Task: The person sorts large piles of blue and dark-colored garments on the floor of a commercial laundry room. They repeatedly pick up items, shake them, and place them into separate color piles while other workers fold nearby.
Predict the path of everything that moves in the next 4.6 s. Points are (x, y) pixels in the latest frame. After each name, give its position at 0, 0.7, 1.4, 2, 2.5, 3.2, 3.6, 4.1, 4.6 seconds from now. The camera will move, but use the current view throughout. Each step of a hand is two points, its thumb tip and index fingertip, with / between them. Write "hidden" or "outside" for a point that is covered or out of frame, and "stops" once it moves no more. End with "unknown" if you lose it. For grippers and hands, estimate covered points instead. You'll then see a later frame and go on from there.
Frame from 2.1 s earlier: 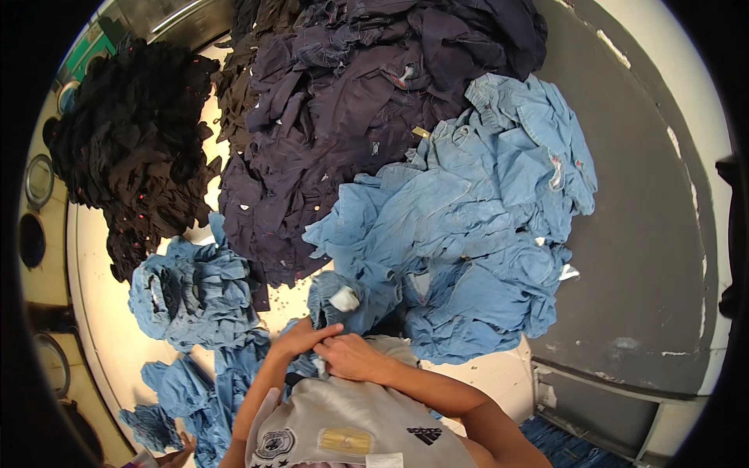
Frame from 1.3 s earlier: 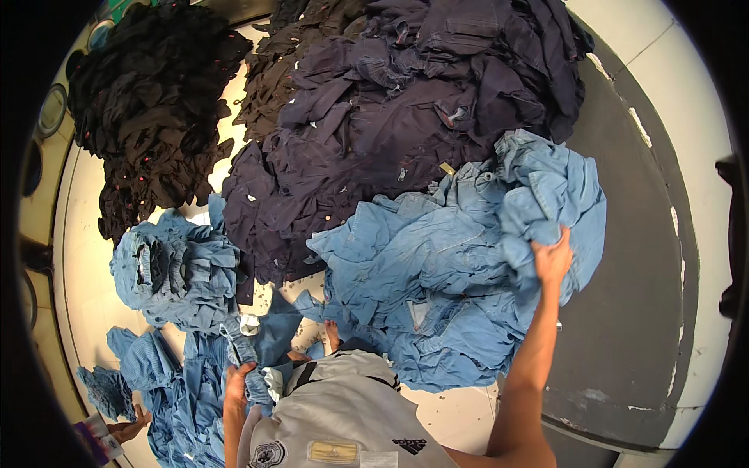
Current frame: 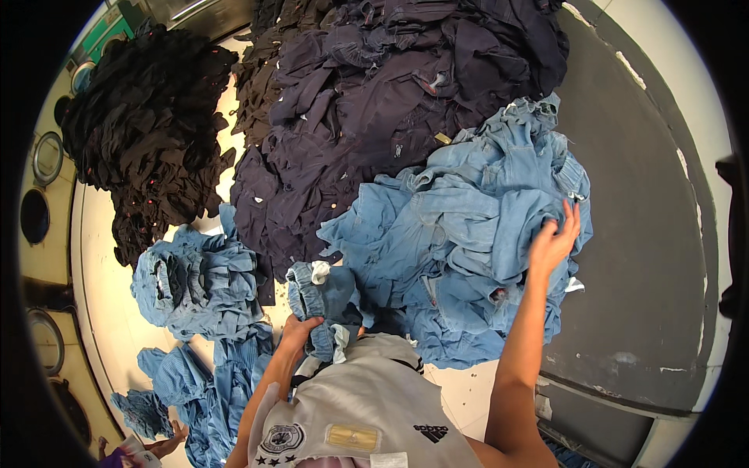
light blue jeans bunch: (324, 304) (284, 325) (276, 304) (325, 307) (320, 289) (285, 366) (243, 309) (190, 273) (185, 285)
light blue jeans: (515, 228) (275, 352) (260, 318) (295, 304) (268, 287) (226, 296) (191, 325) (137, 289) (144, 287)
left hand: (319, 319)/(315, 311) (265, 343)/(267, 329) (270, 318)/(272, 304) (295, 300)/(292, 277) (283, 342)/(276, 334) (240, 408)/(238, 402) (170, 367)/(178, 362) (107, 338)/(106, 329) (246, 371)/(246, 378)
right hand: (534, 214)/(554, 193) (298, 378)/(297, 352) (489, 356)/(484, 362) (522, 343)/(526, 337) (265, 320)/(274, 300) (192, 314)/(190, 281) (171, 349)/(163, 330) (107, 297)/(102, 283) (147, 288)/(138, 275)

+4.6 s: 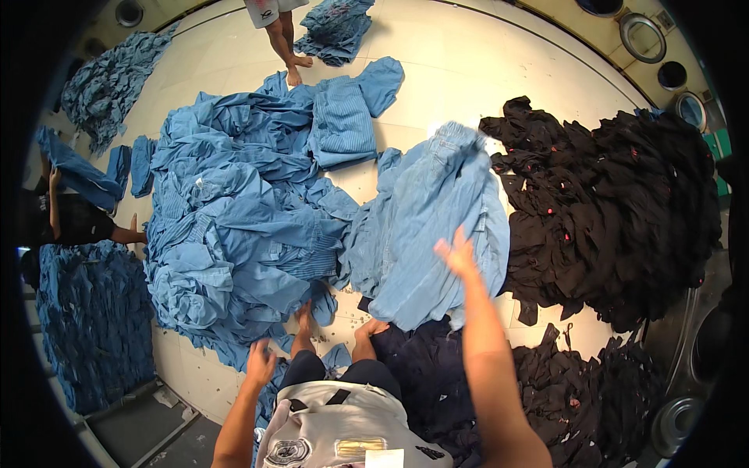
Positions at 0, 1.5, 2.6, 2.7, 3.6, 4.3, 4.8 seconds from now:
left hand: (273, 355)/(267, 342) (236, 282)/(235, 285) (264, 316)/(265, 312) (254, 319)/(253, 319) (290, 441)/(297, 438) outside outside
right hand: (444, 234)/(472, 217) (346, 392)/(354, 386) (265, 428)/(270, 425) (266, 433)/(268, 431) outside unknown

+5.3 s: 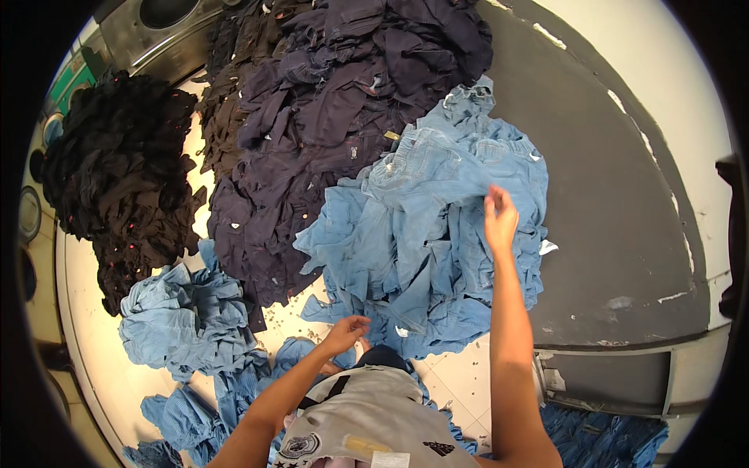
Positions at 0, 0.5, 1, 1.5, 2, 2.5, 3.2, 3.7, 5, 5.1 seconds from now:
light blue jeans bunch: (431, 187) (378, 246) (357, 297) (396, 292) (325, 334) (271, 354) (198, 357) (108, 331) (178, 326) (179, 328)
light blue jeans: hidden (503, 189) (511, 198) (408, 261) (337, 317) (266, 350) (188, 375) (111, 367) (178, 349) (178, 348)
light blue jeans: hidden hidden hidden (502, 174) (485, 176) (316, 220) (180, 343) (90, 313) (165, 300) (167, 302)
left hand: (366, 329)/(371, 321) (311, 241)/(342, 255) (306, 297)/(313, 296) (342, 288)/(353, 290) (258, 367)/(265, 365) (256, 385)/(264, 379) (187, 374)/(193, 362) (82, 353)/(90, 345) (179, 312)/(172, 333) (178, 313)/(169, 332)
right hand: (485, 200)/(491, 189) (384, 282)/(373, 276) (546, 177)/(557, 164) (408, 349)/(375, 323) (474, 157)/(482, 139) (348, 245)/(355, 219) (186, 368)/(176, 352) (74, 341)/(67, 317) (187, 299)/(177, 290) (185, 296)/(176, 287)

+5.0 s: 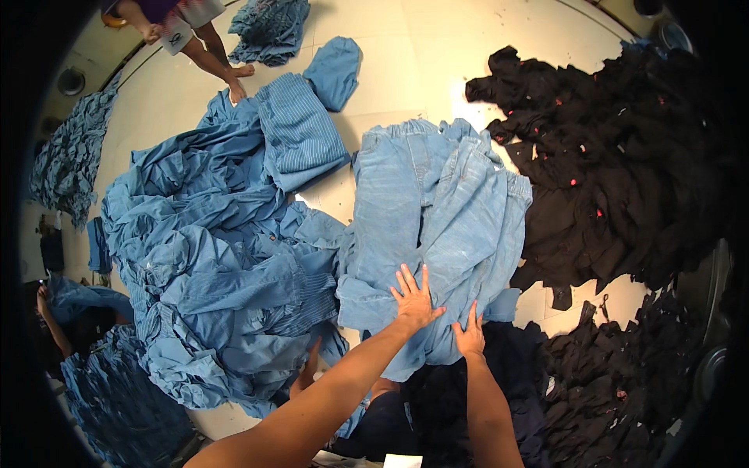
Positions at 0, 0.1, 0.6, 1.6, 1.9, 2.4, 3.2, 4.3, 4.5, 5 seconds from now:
left hand: (443, 311)/(421, 267) (442, 311)/(424, 266) (374, 360)/(382, 334) (263, 402)/(263, 394) (246, 412)/(247, 407) (224, 411)/(223, 406) (229, 412)/(231, 405) (255, 414)/(254, 407) (288, 466)/(289, 458) outside
right hand: (454, 325)/(477, 304) (459, 328)/(481, 308) (392, 427)/(400, 428) (367, 431)/(364, 429) (361, 463)/(361, 459) (313, 460)/(318, 454) outside outside outside outside

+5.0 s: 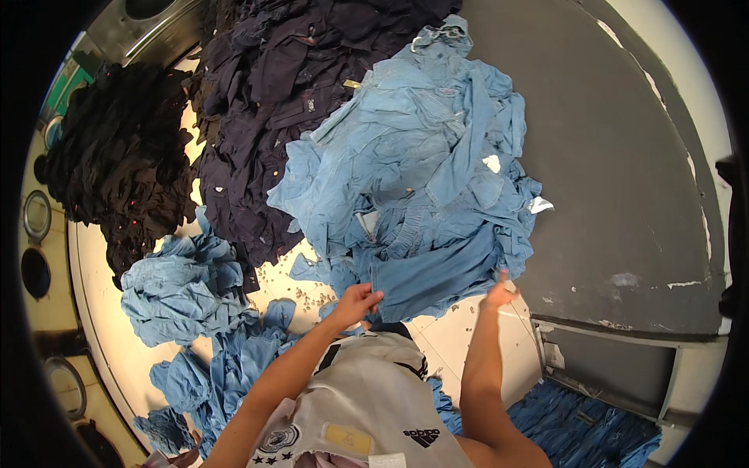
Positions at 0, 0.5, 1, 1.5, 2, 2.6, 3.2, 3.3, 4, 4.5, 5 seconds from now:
blue elastic-waist jeans bunch: (435, 278) (392, 297) (304, 306) (270, 349) (284, 358) (286, 346) (279, 330) (275, 334) (283, 339) (289, 312) (281, 320)
light blue jeans: hidden hidden (466, 125) (472, 121) (430, 139) hidden hidden hidden (433, 112) (510, 63) (413, 157)
left hand: (381, 296)/(377, 303) (212, 372)/(213, 377) (275, 328)/(282, 326) (240, 386)/(242, 379) (263, 371)/(265, 369) (270, 370)/(272, 366) (264, 353)/(266, 358) (261, 357)/(262, 357) (271, 352)/(266, 358) (274, 335)/(266, 335) (265, 340)/(258, 338)
right hand: (502, 273)/(505, 282) (496, 268)/(505, 254) (290, 373)/(281, 364) (467, 116)/(490, 108) (413, 224)/(418, 221) (439, 118)/(451, 101) (295, 337)/(270, 335) (284, 247)/(268, 226) (436, 153)/(449, 135) (546, 130)/(556, 113) (435, 178)/(441, 154)

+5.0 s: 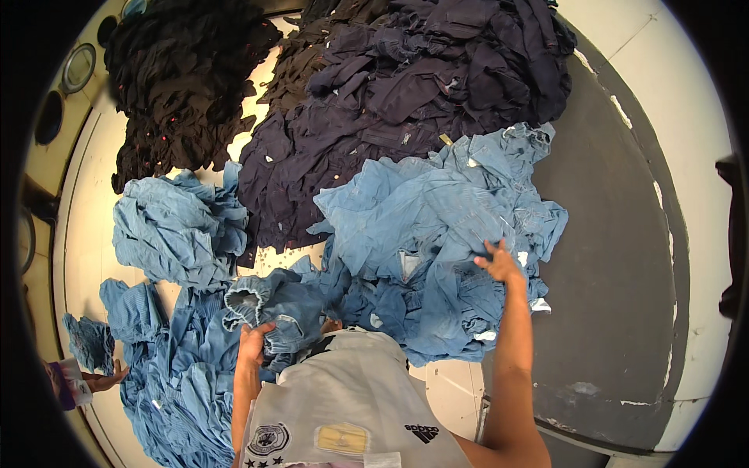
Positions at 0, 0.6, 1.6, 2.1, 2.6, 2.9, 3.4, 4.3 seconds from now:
blue elastic-waist jeans bunch: (275, 310) (264, 330) (219, 292) (137, 267) (125, 214) (170, 230) stops
light blue jeans: (474, 228) (471, 213) (200, 281) (124, 238) (122, 189) (168, 216) (168, 216) hidden
left hand: (271, 326)/(259, 320) (255, 345)/(245, 341) (184, 314)/(184, 307) (85, 247)/(85, 256) (105, 205)/(98, 200) (190, 262)/(188, 258) (212, 342)/(214, 344) (227, 357)/(231, 354)
right hand: (484, 253)/(495, 236) (498, 226)/(516, 215) (180, 295)/(189, 277) (97, 233)/(96, 236) (121, 190)/(116, 193) (182, 213)/(182, 197) (196, 214)/(196, 206) (367, 325)/(370, 325)

